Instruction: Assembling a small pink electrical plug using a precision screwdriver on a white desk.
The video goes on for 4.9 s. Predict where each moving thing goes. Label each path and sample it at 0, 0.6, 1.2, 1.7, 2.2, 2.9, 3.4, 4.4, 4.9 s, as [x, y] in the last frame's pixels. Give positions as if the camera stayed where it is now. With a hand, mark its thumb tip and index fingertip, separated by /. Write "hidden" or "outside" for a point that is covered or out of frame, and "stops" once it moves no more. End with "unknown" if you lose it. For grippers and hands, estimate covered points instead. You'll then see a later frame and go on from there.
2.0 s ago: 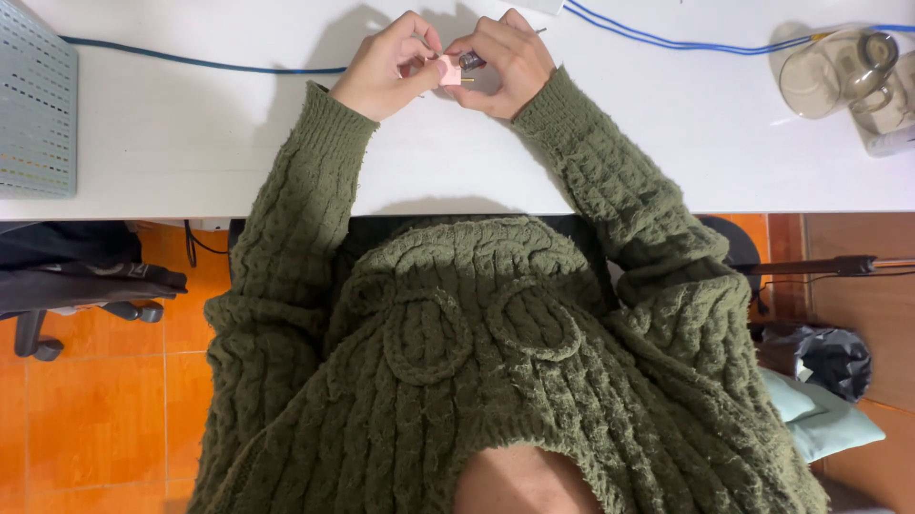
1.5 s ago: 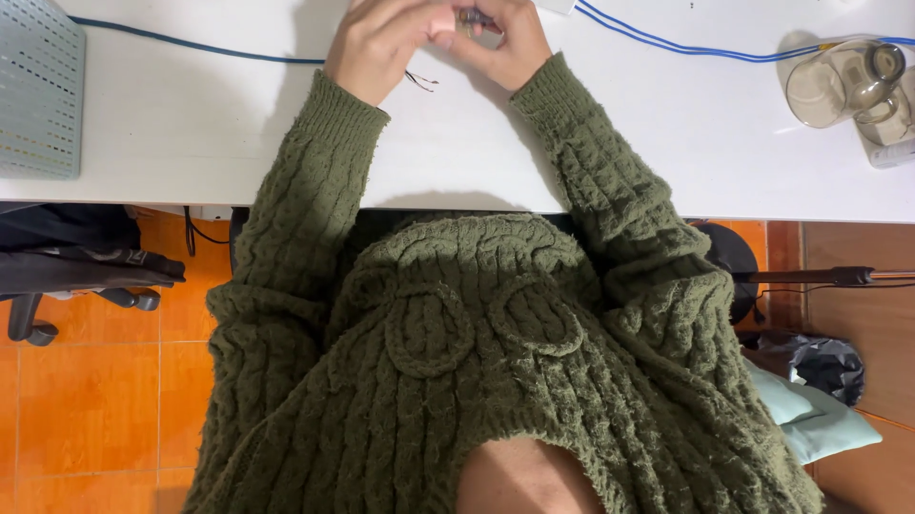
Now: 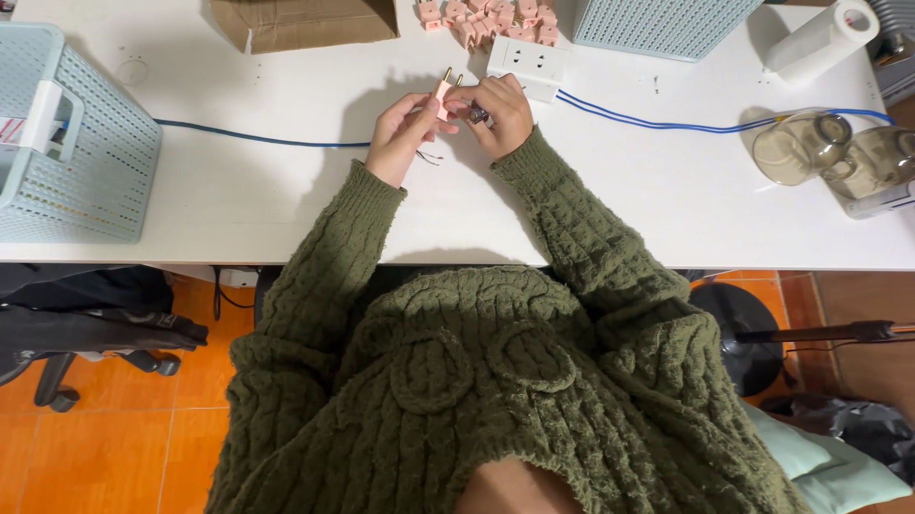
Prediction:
pink two-pin plug: [443, 97] [445, 96] [408, 70] [405, 70] [412, 73] [419, 74] [425, 78] stops
clear-handled precision screwdriver: [479, 111] [480, 103] [503, 75] [471, 89] [471, 96] stops
left hand: [438, 102]/[448, 102] [439, 103]/[449, 100] [400, 80]/[410, 77] [400, 83]/[404, 76] [406, 85]/[409, 81] [419, 92]/[410, 92] [424, 97]/[418, 93] stops
right hand: [458, 103]/[449, 103] [464, 100]/[454, 97] [500, 69]/[496, 63] [474, 96]/[474, 86] [471, 98]/[471, 89] [476, 96]/[471, 90] [476, 95]/[465, 95] [472, 97]/[464, 92] [468, 101]/[465, 92]

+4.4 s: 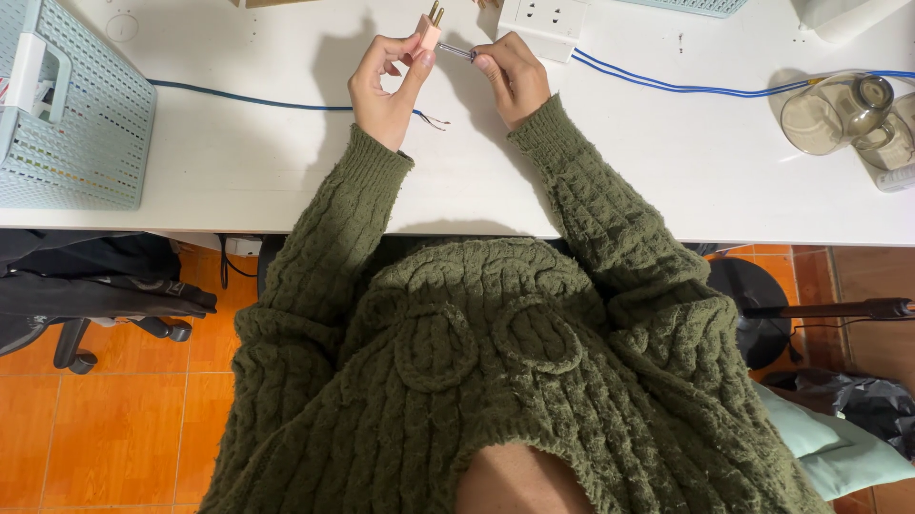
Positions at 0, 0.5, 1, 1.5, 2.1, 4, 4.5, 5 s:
dark blue cable with stripped ends: [292, 106] [292, 106] [292, 106] [292, 106] [292, 106] [292, 106] [292, 106] [269, 47]

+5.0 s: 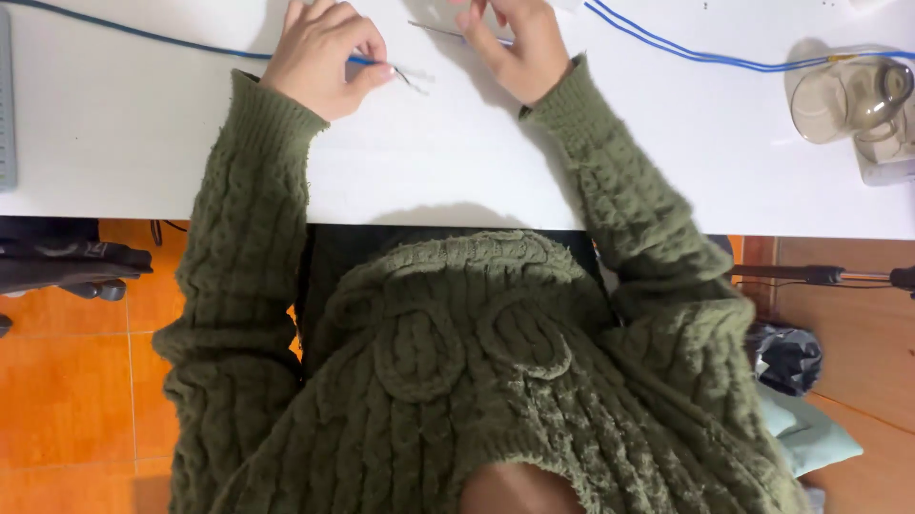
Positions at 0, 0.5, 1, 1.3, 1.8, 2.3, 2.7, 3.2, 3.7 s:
clear-handled precision screwdriver: [462, 36] [462, 53] [464, 58] [464, 59] [462, 60] [465, 59] [473, 58] [463, 56] [463, 59]
dark blue cable with stripped ends: [214, 49] [252, 92] [252, 99] [258, 103] [255, 100] [250, 95] stops
left hand: [389, 67]/[372, 65] [416, 85]/[411, 82] [419, 87]/[411, 99] [417, 89]/[411, 98] [412, 84]/[409, 93] [406, 75]/[402, 82] [408, 78]/[404, 85] [409, 74]/[402, 85] [408, 62]/[404, 62]
right hand: [471, 17]/[478, 26] [440, 75]/[438, 74] [438, 81]/[437, 81] [440, 79]/[437, 77] [443, 78]/[438, 59] [441, 79]/[433, 81] [439, 83]/[430, 87] [436, 86]/[435, 81] [439, 76]/[441, 85]

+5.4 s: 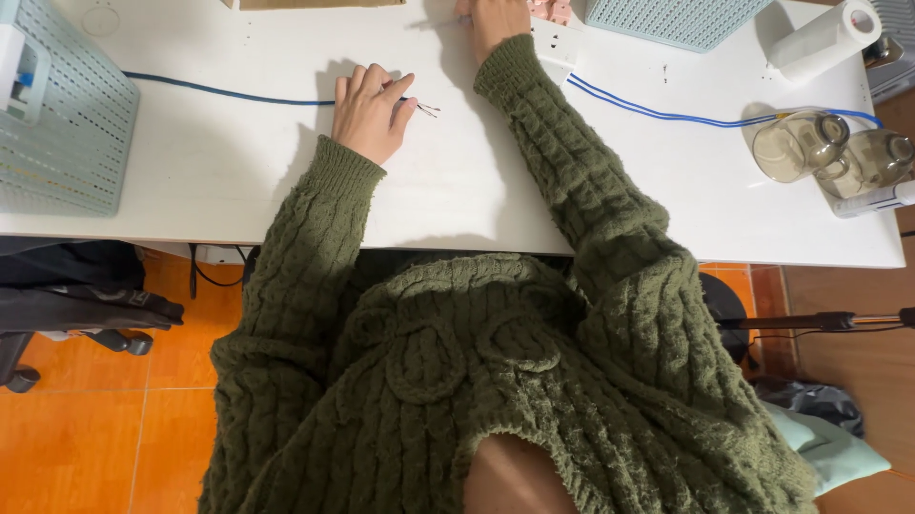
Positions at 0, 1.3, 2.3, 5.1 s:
clear-handled precision screwdriver: hidden [518, 49] [500, 67] [470, 107]
dark blue cable with stripped ends: [274, 100] [314, 80] stops
left hand: [412, 99]/[411, 78] [457, 143]/[462, 115] [453, 136]/[471, 116] [459, 157]/[435, 138]

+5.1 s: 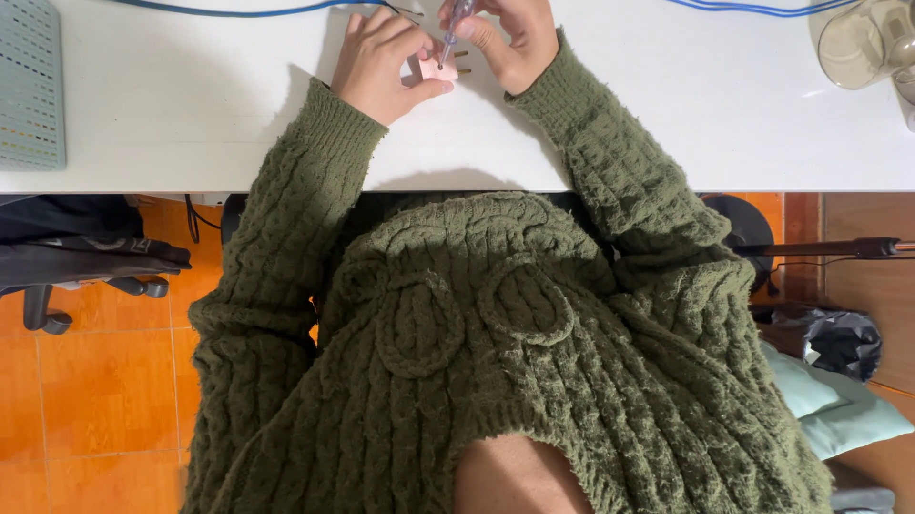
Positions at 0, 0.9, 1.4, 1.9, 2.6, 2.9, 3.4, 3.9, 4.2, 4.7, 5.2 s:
right hand: [465, 35]/[443, 21] [462, 5]/outside [454, 8]/outside [438, 15]/outside [439, 17]/outside [445, 14]/outside [431, 24]/outside [436, 18]/outside [433, 22]/outside [433, 24]/outside [435, 18]/outside

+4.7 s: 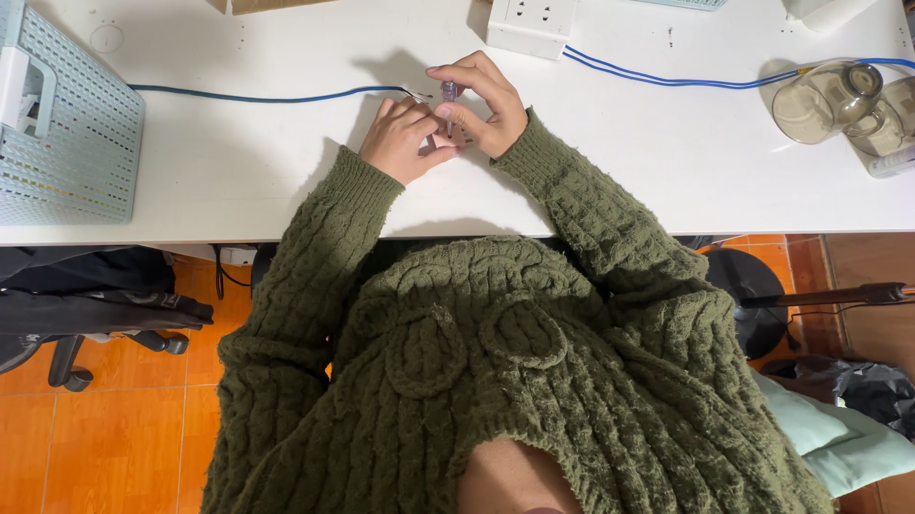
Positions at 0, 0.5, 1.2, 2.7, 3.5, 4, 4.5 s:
clear-handled precision screwdriver: [449, 106] [450, 103] [452, 98] [451, 98] [451, 99] [478, 65] [499, 91]
left hand: [456, 152]/[434, 141] [456, 152]/[434, 141] [455, 151]/[436, 137] [455, 152]/[438, 139] [455, 151]/[433, 141] [456, 142]/[448, 130] [442, 119]/[451, 118]
right hand: [440, 103]/[430, 73] [441, 99]/[433, 67] [453, 92]/[439, 55] [451, 92]/[439, 54] [451, 94]/[440, 56] [484, 60]/[481, 13] [482, 82]/[471, 78]

